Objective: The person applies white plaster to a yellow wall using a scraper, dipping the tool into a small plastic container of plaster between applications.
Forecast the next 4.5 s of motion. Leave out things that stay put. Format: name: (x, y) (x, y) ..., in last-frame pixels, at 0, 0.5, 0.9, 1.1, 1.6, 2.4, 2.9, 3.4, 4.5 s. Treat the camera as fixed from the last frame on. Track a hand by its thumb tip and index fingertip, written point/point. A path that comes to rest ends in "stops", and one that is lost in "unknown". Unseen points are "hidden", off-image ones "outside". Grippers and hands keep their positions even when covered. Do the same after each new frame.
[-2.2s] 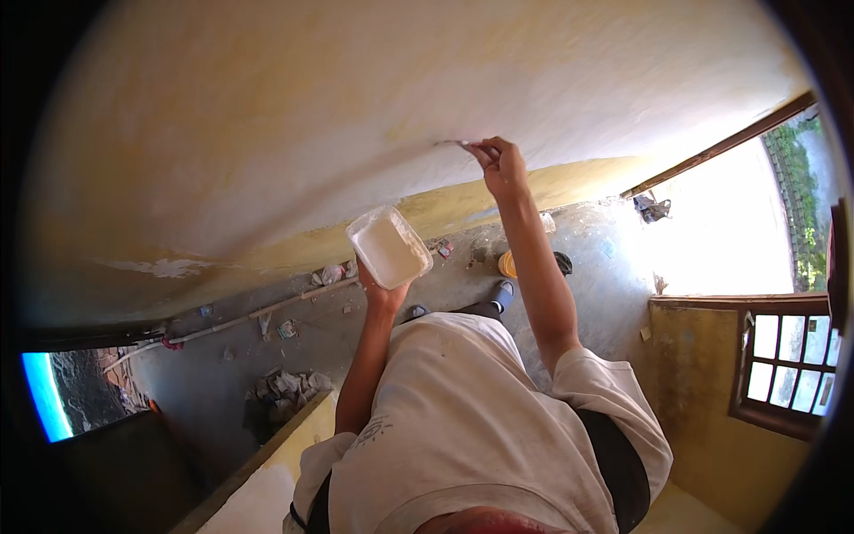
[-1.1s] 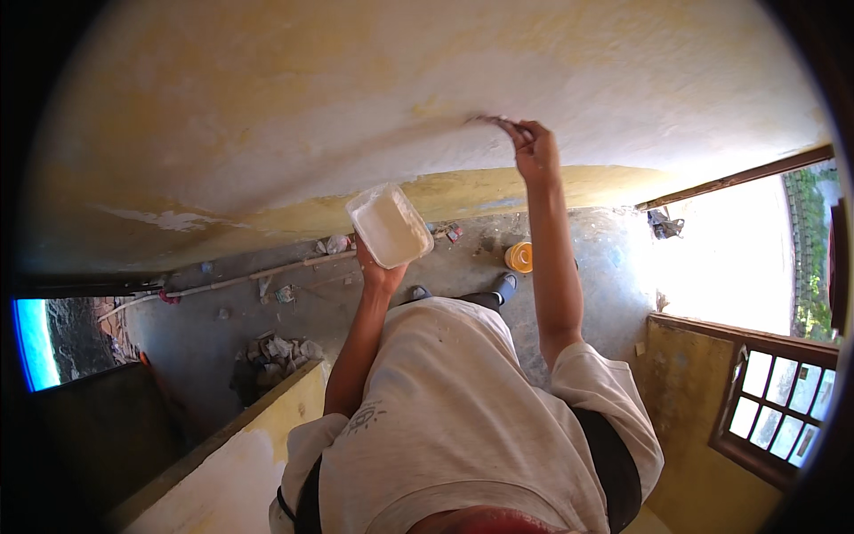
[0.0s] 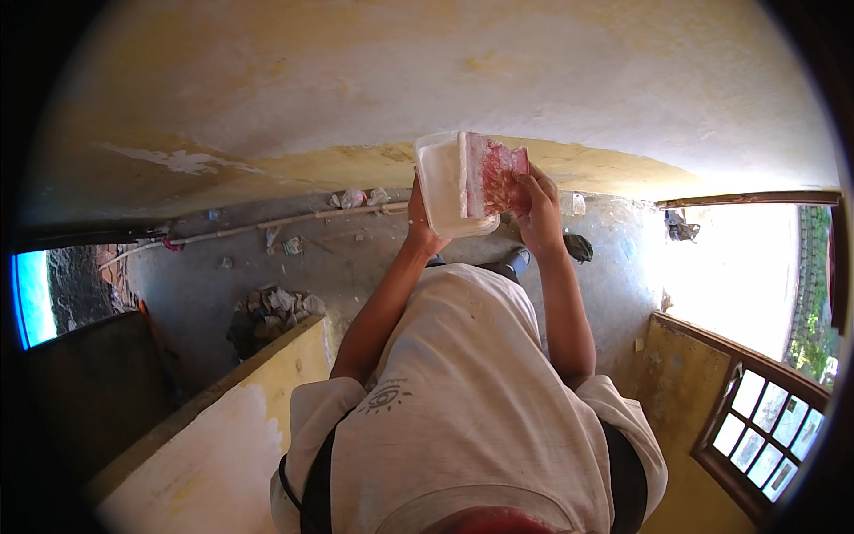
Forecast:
small clear plastic plaster container: (454, 184) (395, 189) (374, 215) (368, 214) (383, 211) (405, 191) (373, 227) (430, 192) (460, 179)
red plastic scraper: (492, 176) (506, 177) (473, 148) (499, 131) (469, 163) (624, 109) (476, 154) (613, 97) (626, 98)
left hand: (419, 169)/(457, 154) (366, 192)/(392, 175) (348, 214)/(370, 195) (342, 217)/(363, 198) (350, 216)/(372, 199) (375, 191)/(397, 176) (345, 231)/(363, 211) (399, 188)/(423, 175) (431, 175)/(454, 162)
right hand: (516, 176)/(507, 167) (515, 191)/(512, 185) (483, 154)/(479, 151) (512, 129)/(506, 126) (479, 168)/(475, 166) (634, 131)/(624, 115) (480, 158)/(477, 157) (634, 108)/(624, 102) (641, 116)/(634, 111)

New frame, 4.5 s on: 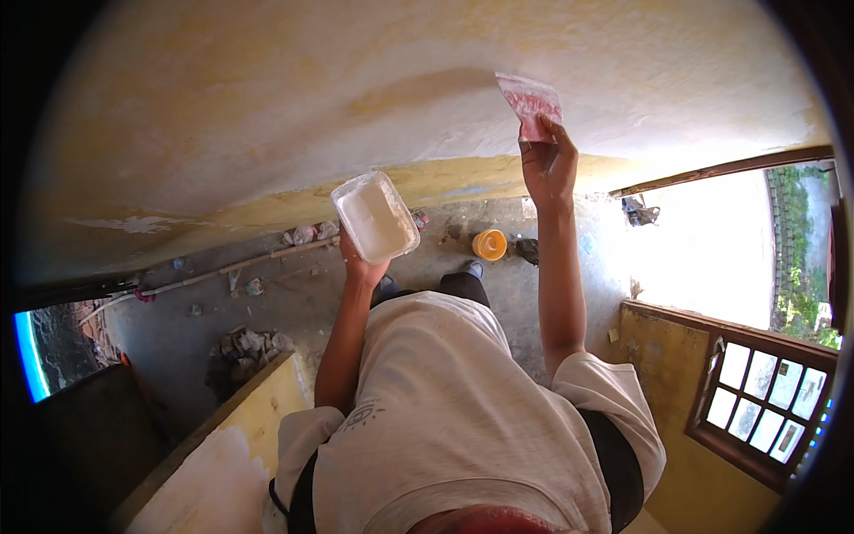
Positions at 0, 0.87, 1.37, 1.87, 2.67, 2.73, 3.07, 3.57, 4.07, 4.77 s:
small clear plastic plaster container: (375, 216) (366, 213) (358, 231) (368, 231) (404, 227) (403, 227) (406, 228) (403, 224) (386, 223) (365, 225)
red plastic scraper: (531, 104) (492, 111) (383, 218) (400, 222) (411, 222) (420, 219) (407, 229) (409, 224) (464, 195) (459, 166)
left hand: (346, 217)/(367, 200) (334, 212)/(356, 193) (324, 220)/(360, 201) (336, 222)/(370, 203) (369, 211)/(409, 198) (369, 211)/(409, 198) (375, 214)/(406, 203) (372, 212)/(410, 202) (356, 218)/(384, 204) (334, 233)/(357, 211)
right hand: (551, 120)/(542, 116) (510, 128)/(504, 122) (392, 219)/(401, 217) (422, 220)/(414, 212) (423, 215)/(434, 217) (427, 214)/(438, 218) (418, 221)/(428, 225) (420, 221)/(424, 222) (479, 210)/(475, 199) (460, 169)/(458, 167)

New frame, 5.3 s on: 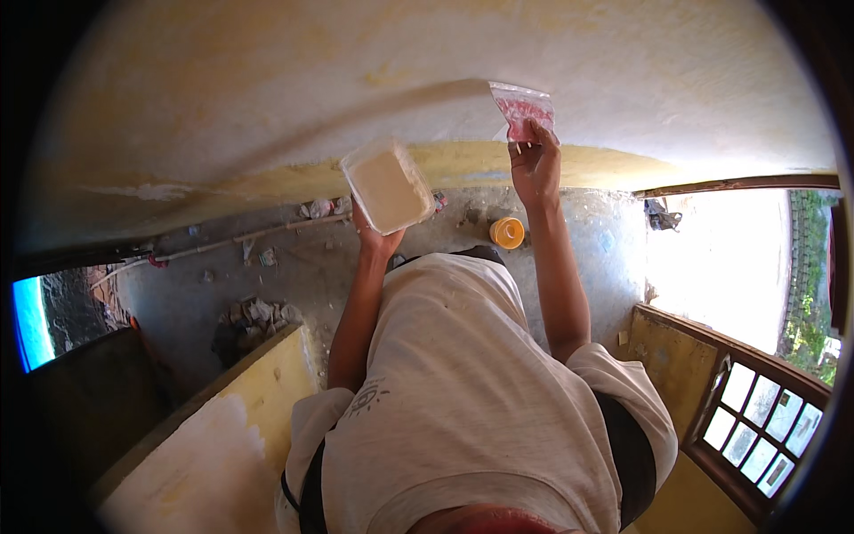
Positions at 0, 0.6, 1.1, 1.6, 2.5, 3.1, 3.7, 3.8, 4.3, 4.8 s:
small clear plastic plaster container: (387, 187) (347, 183) (367, 176) (335, 212) (366, 190) (304, 241) (333, 205) (340, 199) (316, 235) (297, 254)
red plastic scraper: (524, 109) (475, 154) (520, 94) (468, 162) (541, 29) (427, 169) (457, 70) (478, 30) (413, 156) (393, 145)
left hand: (357, 191)/(379, 172) (319, 192)/(342, 171) (332, 172)/(360, 154) (306, 215)/(328, 196) (335, 187)/(361, 171) (278, 251)/(297, 230) (304, 211)/(325, 192) (311, 204)/(332, 186) (292, 244)/(309, 224) (273, 264)/(289, 242)
right hand: (538, 127)/(533, 122) (480, 155)/(477, 154) (543, 99)/(537, 96) (478, 164)/(476, 162) (570, 40)/(559, 35) (433, 171)/(433, 171) (483, 72)/(473, 68) (511, 34)/(497, 30) (425, 161)/(422, 159) (396, 143)/(395, 142)

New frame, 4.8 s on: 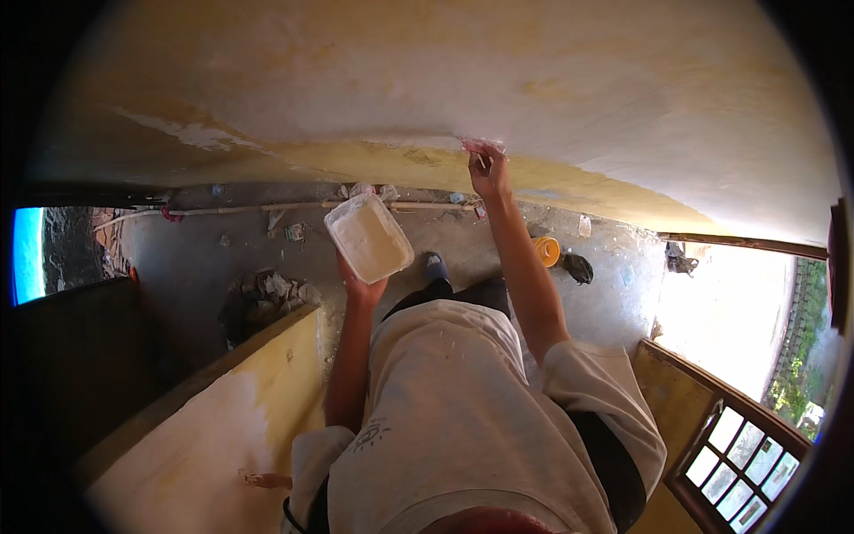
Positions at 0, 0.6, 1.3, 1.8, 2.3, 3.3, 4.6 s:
small clear plastic plaster container: (368, 238) (396, 220) (372, 241) (405, 204) (379, 227) (384, 227) (376, 236)
red plastic scraper: (483, 147) (533, 133) (471, 142) (581, 47) (490, 177) (496, 152) (476, 158)
left hand: (340, 244)/(360, 224) (365, 224)/(386, 206) (343, 250)/(360, 230) (374, 207)/(398, 189) (351, 233)/(371, 214) (353, 236)/(372, 215) (347, 247)/(366, 226)
right hand: (488, 145)/(486, 144) (542, 153)/(539, 149) (477, 144)/(475, 142) (606, 86)/(585, 66) (494, 182)/(493, 179) (509, 167)/(506, 161) (487, 168)/(486, 163)

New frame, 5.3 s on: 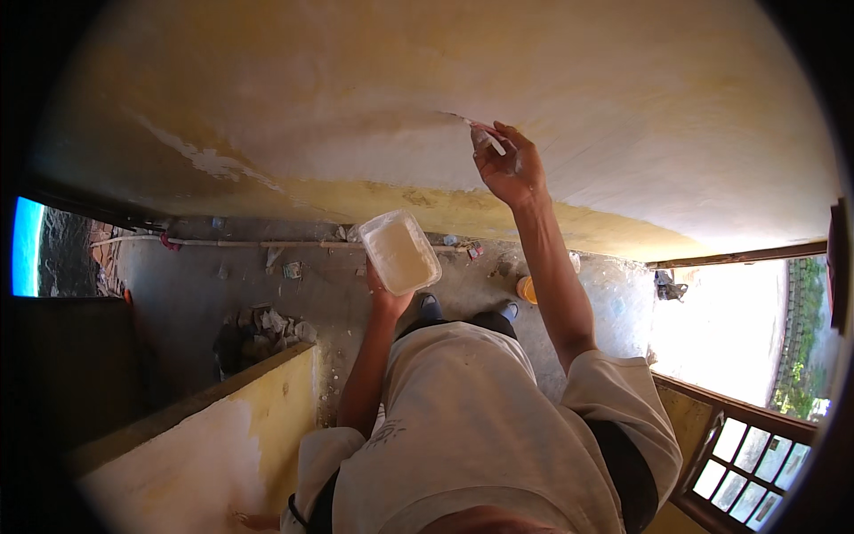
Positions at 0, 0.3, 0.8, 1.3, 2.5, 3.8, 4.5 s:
small clear plastic plaster container: (400, 252) (410, 244) (403, 259) (428, 234) (405, 240) (422, 249) (401, 263)
red plastic scraper: (484, 133) (568, 86) (491, 216) (540, 149) (516, 141) (568, 144) (519, 220)
left hand: (372, 252)/(392, 237) (382, 244)/(404, 230) (376, 258)/(397, 244) (399, 230)/(423, 217) (379, 244)/(400, 227) (396, 248)/(417, 235) (373, 267)/(393, 251)
right hand: (501, 125)/(491, 125) (592, 120)/(579, 108) (495, 220)/(491, 218) (559, 147)/(549, 145) (536, 139)/(525, 136) (583, 143)/(575, 142) (527, 224)/(523, 223)

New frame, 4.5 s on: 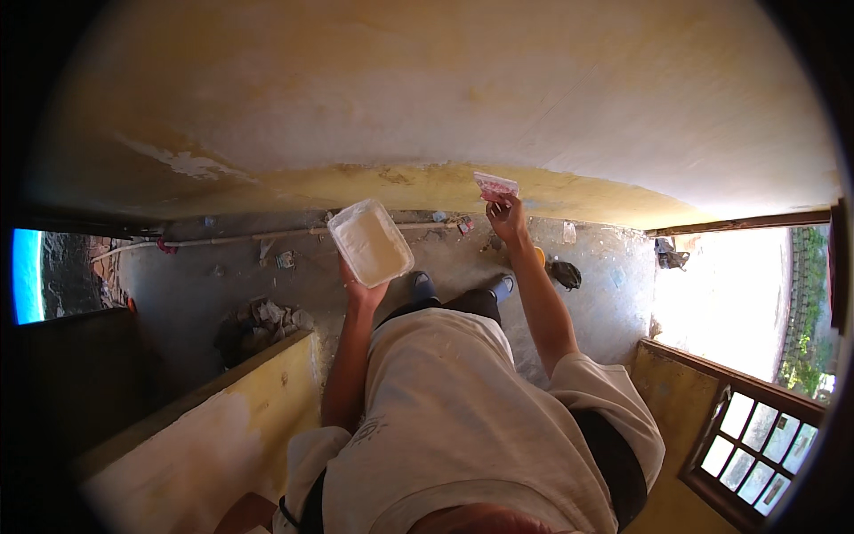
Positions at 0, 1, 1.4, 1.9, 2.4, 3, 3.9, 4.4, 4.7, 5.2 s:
small clear plastic plaster container: (371, 243) (428, 218) (425, 224) (451, 229) (466, 227) (421, 214) (361, 202) (348, 223) (329, 230) (360, 208)
red plastic scraper: (496, 188) (677, 47) (534, 195) (548, 161) (666, 89) (502, 197) (525, 39) (440, 186) (437, 168) (476, 41)
left hand: (343, 250)/(363, 231) (402, 217)/(426, 204) (399, 229)/(418, 215) (427, 238)/(443, 219) (441, 237)/(454, 213) (393, 220)/(413, 202) (336, 201)/(357, 188) (321, 224)/(343, 211) (307, 230)/(328, 216) (335, 203)/(358, 191)
right hand: (505, 192)/(501, 192) (703, 72)/(682, 42) (545, 199)/(541, 197) (554, 161)/(550, 159) (677, 110)/(668, 100) (511, 203)/(501, 202) (559, 44)/(542, 42) (448, 191)/(441, 189) (442, 173)/(440, 170) (506, 48)/(488, 44)

